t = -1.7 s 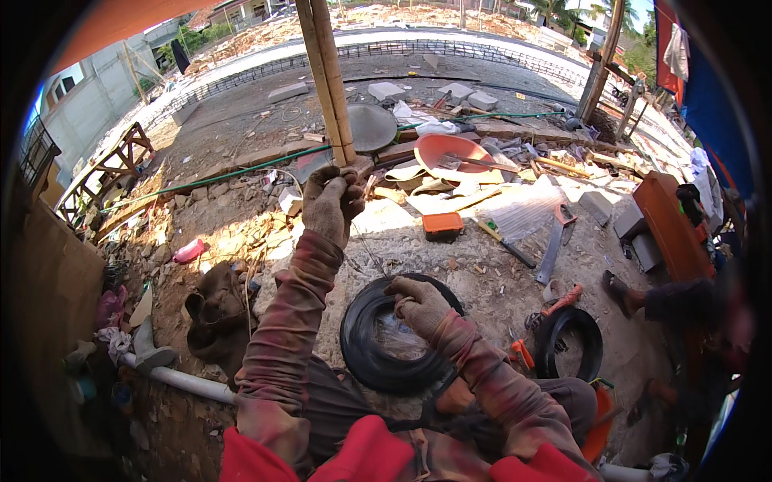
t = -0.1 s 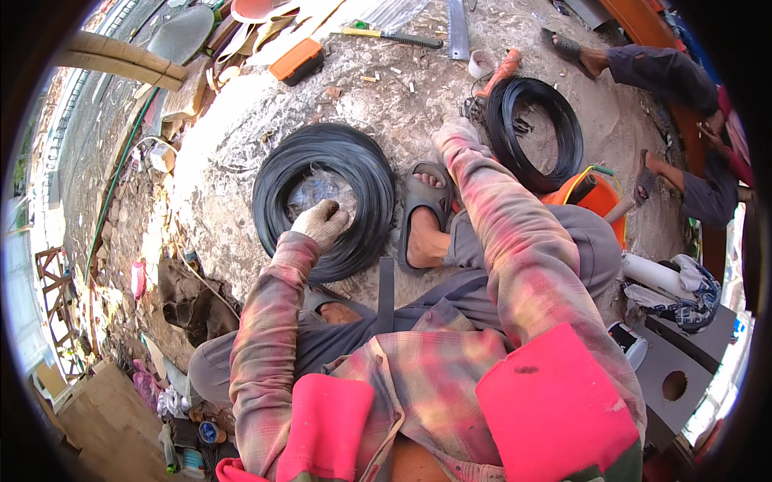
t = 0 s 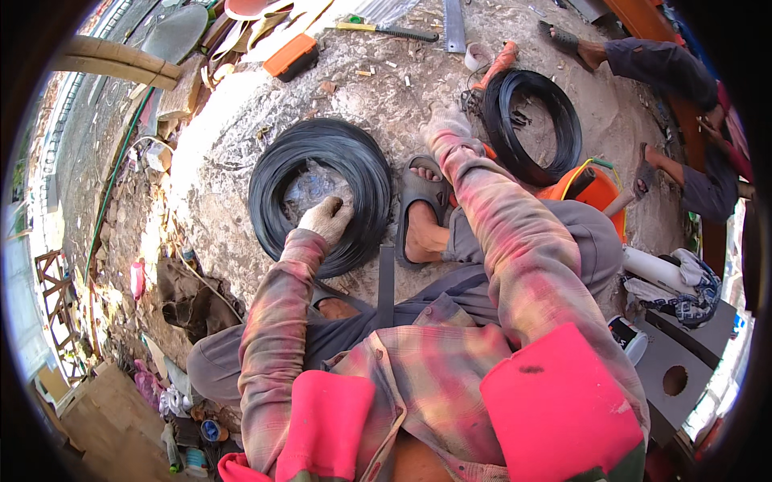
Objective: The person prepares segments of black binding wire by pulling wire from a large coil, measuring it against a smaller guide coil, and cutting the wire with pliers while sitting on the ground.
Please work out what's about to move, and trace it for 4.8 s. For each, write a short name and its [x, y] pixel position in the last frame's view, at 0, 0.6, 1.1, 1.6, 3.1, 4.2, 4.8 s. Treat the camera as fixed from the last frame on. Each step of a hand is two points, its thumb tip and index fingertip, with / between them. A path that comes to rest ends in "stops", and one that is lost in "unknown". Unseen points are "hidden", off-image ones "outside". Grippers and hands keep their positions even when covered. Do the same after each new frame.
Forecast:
large black wire coil: [320, 196] [318, 196] [320, 196] [320, 197] [307, 194] [281, 192] [300, 177]
left hand: [348, 207]/[341, 203] [351, 190]/[345, 195] [361, 184]/[355, 198] [372, 184]/[358, 198] [337, 176]/[335, 185] [214, 184]/[233, 175] [219, 175]/[258, 146]
right hand: [424, 122]/[435, 115] [378, 198]/[380, 213] [386, 193]/[387, 210] [404, 194]/[409, 200] [330, 211]/[350, 191] [230, 176]/[280, 153] [275, 150]/[306, 125]

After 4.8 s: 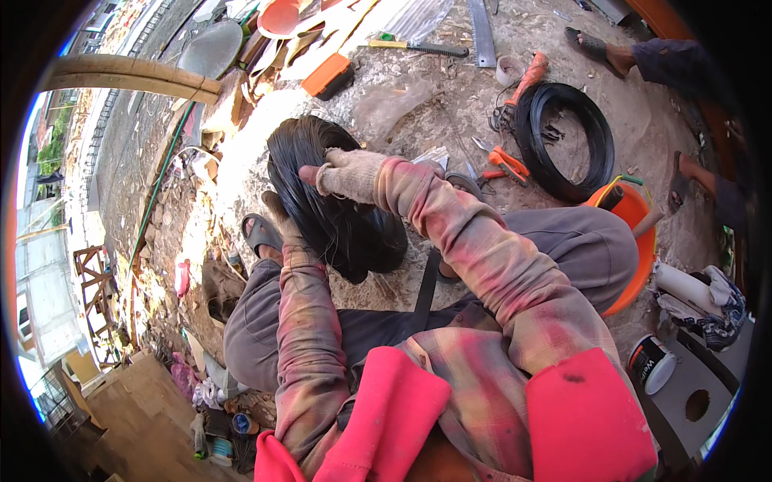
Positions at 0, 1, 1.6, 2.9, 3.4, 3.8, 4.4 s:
large black wire coil: [335, 199] [330, 194] [323, 199] [323, 210] [312, 220] [316, 211] [297, 222]
thin black wire coil: hidden hidden hidden [343, 168] [336, 168] [334, 171] [380, 161]
left hand: [260, 196]/[295, 169] [277, 194]/[316, 173] [283, 207]/[311, 185] [287, 209]/[310, 194] [267, 227]/[321, 188] [271, 230]/[332, 189] [255, 255]/[303, 206]
right hand: [309, 178]/[339, 150] [367, 214]/[361, 190] [346, 227]/[354, 182] [363, 224]/[361, 169] [351, 232]/[354, 181] [343, 229]/[346, 185] [390, 180]/[396, 140]

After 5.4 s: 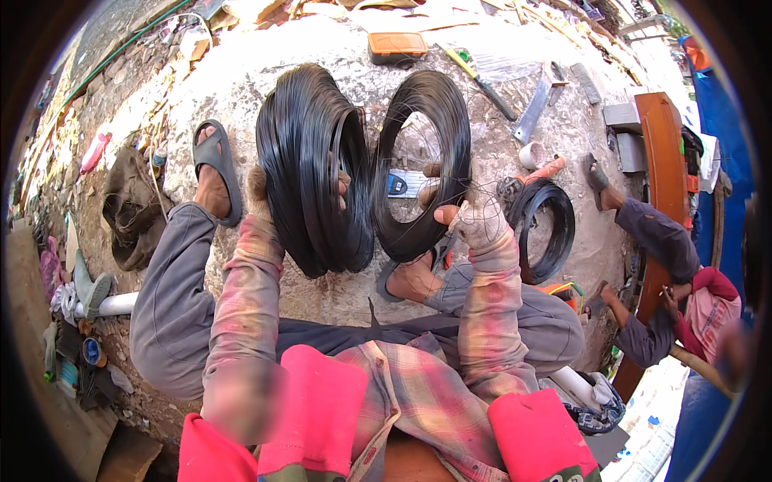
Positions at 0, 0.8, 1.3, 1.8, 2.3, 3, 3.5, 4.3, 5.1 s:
large black wire coil: [314, 172] [317, 170] [316, 170] [311, 171] [308, 171] [319, 172] [330, 178] stops
thin black wire coil: [421, 165] [425, 164] [424, 163] [371, 140] [370, 138] [415, 154] [423, 157] [446, 147] [486, 144]
left hand: [238, 169]/[329, 153] [244, 165]/[338, 152] [258, 161]/[343, 147] [258, 162]/[342, 142] [264, 162]/[340, 143] [262, 173]/[342, 151] [249, 185]/[323, 158] [253, 184]/[323, 158] unknown
right hand: [436, 214]/[444, 157] [444, 196]/[462, 150] [428, 185]/[469, 150] [358, 198]/[390, 152] [353, 192]/[390, 146] [427, 168]/[459, 135] [441, 153]/[449, 142] [464, 148]/[472, 128] [517, 131]/[527, 115]

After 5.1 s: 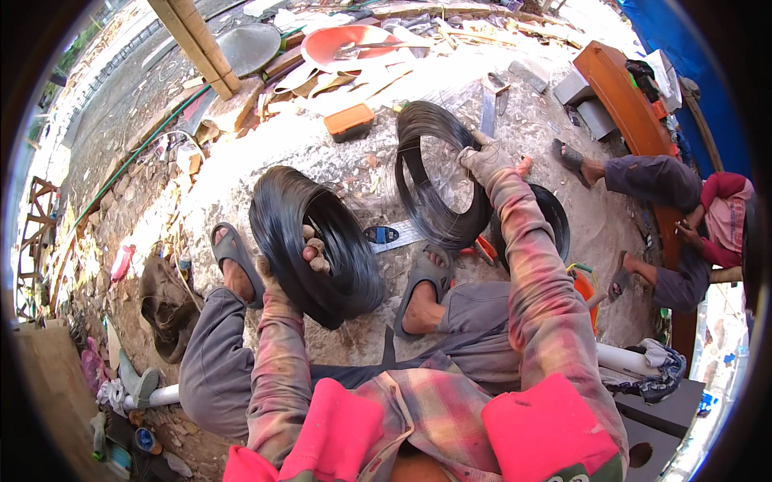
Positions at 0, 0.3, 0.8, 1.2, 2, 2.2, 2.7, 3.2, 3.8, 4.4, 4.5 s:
thin black wire coil: [442, 175] [447, 171] [453, 171] [453, 171] [462, 170] [459, 169] [466, 170] [464, 167] [465, 169] [463, 169] [454, 170]
right hand: [460, 152]/[466, 134] [465, 146]/[470, 131] [468, 141]/[479, 133] [472, 149]/[479, 137] [507, 163]/[494, 154] [506, 165]/[498, 159] [514, 174]/[515, 149] [504, 157]/[517, 145] [502, 161]/[518, 147] [511, 167]/[507, 154] [488, 155]/[487, 153]

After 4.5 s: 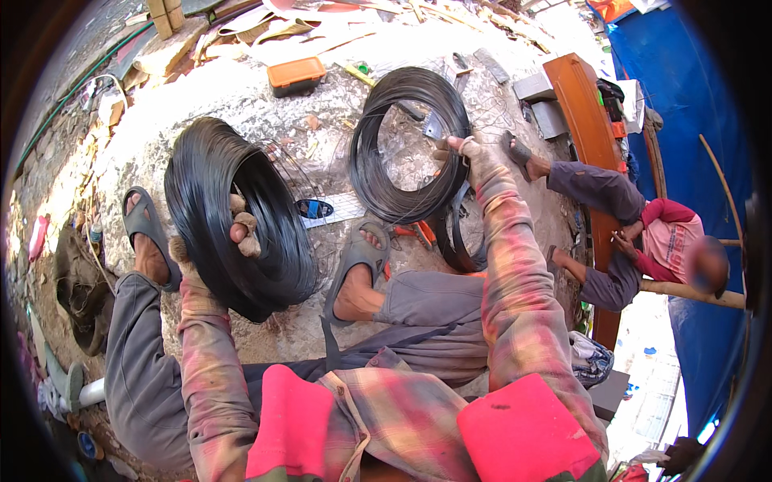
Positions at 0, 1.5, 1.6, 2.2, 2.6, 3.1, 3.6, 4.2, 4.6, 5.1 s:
large black wire coil: [240, 218] hidden hidden hidden hidden hidden hidden hidden [253, 215] [256, 220]
short strand of binding wire: hidden hidden hidden [390, 175] [403, 157] [451, 113] [449, 125] [396, 152] [396, 156] [370, 189]
right hand: [453, 137]/[449, 134] [278, 233]/[286, 195] [381, 109]/[373, 103] [388, 193]/[392, 190] [405, 161]/[411, 158] [472, 108]/[472, 103] [481, 116]/[475, 110] [439, 160]/[429, 159] [435, 163]/[432, 159] [408, 195]/[400, 186]

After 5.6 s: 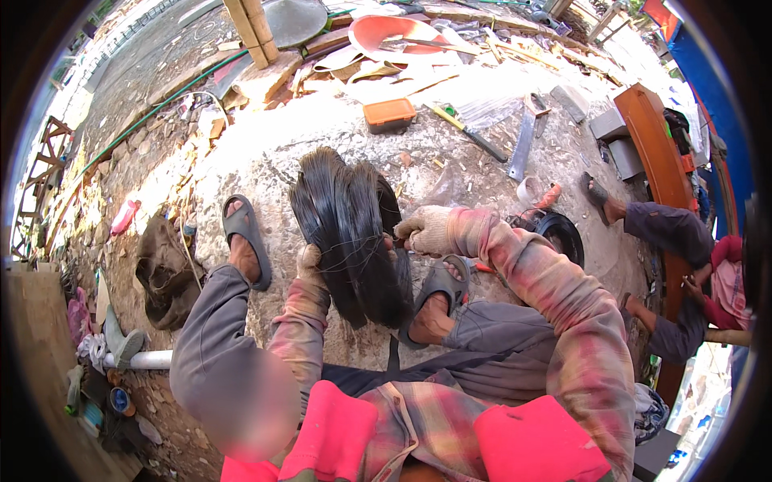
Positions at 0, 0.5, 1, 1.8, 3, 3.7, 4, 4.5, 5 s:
large black wire coil: [351, 239] [352, 238] [389, 254] [378, 243] [380, 239] [369, 261] [378, 263] [384, 269] [374, 261]
left hand: [333, 232]/[371, 225] [325, 233]/[351, 226] [391, 278]/[409, 265] [362, 235]/[383, 235] [336, 211]/[362, 212] [333, 227]/[325, 232] [397, 280]/[337, 209] [390, 272]/[330, 208] [402, 255]/[345, 198]
right hand: [413, 243]/[404, 239] [376, 240]/[373, 242] [410, 245]/[406, 245] [415, 222]/[415, 220] [422, 227]/[419, 225] [394, 233]/[391, 236] [389, 237]/[388, 237] [418, 250]/[415, 240] [408, 268]/[408, 257]

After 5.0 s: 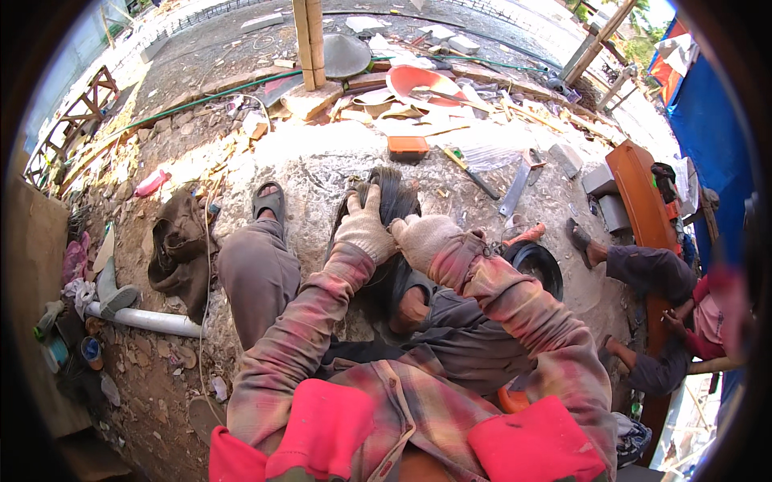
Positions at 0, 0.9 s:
left hand: [402, 235]/[367, 186] [420, 226]/[390, 187]
right hand: [405, 242]/[406, 236] [408, 205]/[406, 193]

